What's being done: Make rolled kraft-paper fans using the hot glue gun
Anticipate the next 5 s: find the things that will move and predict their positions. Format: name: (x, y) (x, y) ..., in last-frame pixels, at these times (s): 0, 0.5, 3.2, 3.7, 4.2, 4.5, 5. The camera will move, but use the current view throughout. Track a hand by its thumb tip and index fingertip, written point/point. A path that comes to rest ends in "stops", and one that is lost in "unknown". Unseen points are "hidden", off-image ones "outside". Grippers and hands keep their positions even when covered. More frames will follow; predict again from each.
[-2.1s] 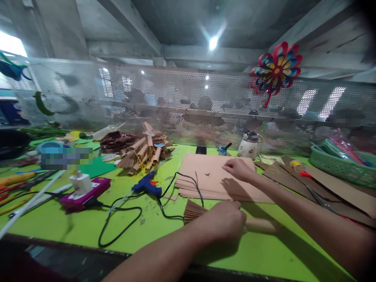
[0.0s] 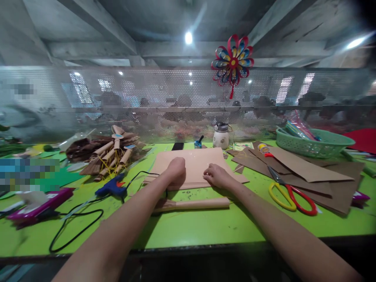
left hand: (188, 169)/(185, 164) (182, 154)/(181, 156) (191, 181)/(189, 183) (194, 183)/(190, 184) (194, 182)/(189, 184) (193, 182)/(190, 186) (189, 180)/(188, 181)

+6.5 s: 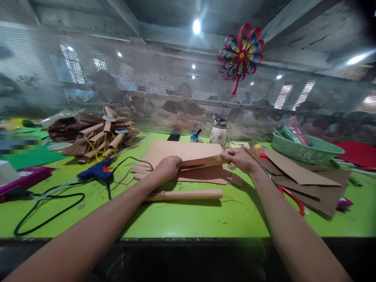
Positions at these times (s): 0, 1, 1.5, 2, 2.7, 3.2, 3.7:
left hand: (181, 163)/(181, 168) (170, 157)/(175, 155) (173, 160)/(181, 160) (173, 150)/(175, 144) (194, 182)/(196, 170) (194, 182)/(196, 173) (193, 184)/(193, 177)
right hand: (221, 156)/(227, 162) (226, 144)/(227, 149) (234, 140)/(227, 150) (222, 153)/(221, 150) (222, 137)/(223, 136) (228, 83)/(223, 79) (228, 77)/(220, 73)

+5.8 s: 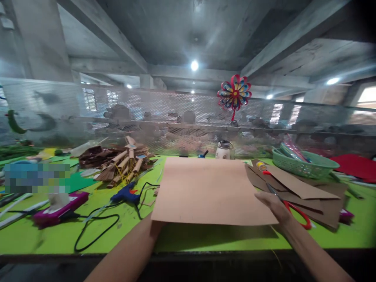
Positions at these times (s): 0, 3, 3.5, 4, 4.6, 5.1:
large kraft paper sheet: (209, 189) (215, 174) (216, 182) (216, 191) (210, 187) (209, 186)
right hand: (253, 195)/(254, 200) (261, 192)/(258, 191) unknown

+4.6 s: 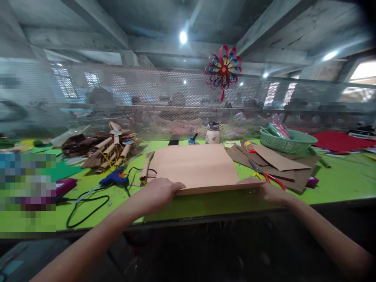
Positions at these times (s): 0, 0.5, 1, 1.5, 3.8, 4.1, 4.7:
large kraft paper sheet: (195, 167) (194, 166) (196, 175) (194, 172) (192, 178) (196, 181) (196, 168)
left hand: (174, 191)/(183, 193) (160, 199)/(166, 187) unknown
right hand: (248, 196)/(242, 189) (247, 192)/(244, 190) (254, 198)/(245, 193) (254, 195)/(246, 195) (254, 202)/(247, 193) (254, 204)/(247, 195) (252, 194)/(241, 192)

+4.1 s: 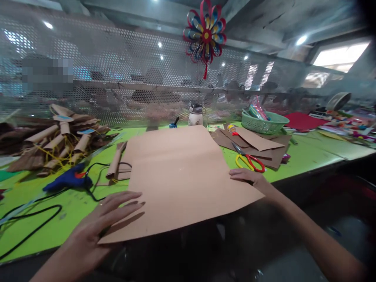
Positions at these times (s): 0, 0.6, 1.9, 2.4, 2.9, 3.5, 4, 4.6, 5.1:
large kraft paper sheet: (179, 172) (178, 158) (173, 162) (175, 157) (176, 160) stops
left hand: (130, 230)/(142, 207) (136, 192)/(141, 193) unknown
right hand: (239, 188)/(232, 179) (236, 178)/(226, 178) (238, 185)/(229, 187) (230, 174)/(238, 180) (221, 166)/(234, 169) (224, 168)/(231, 174) (223, 168)/(232, 173) (223, 168)/(228, 172) (224, 167)/(229, 171)

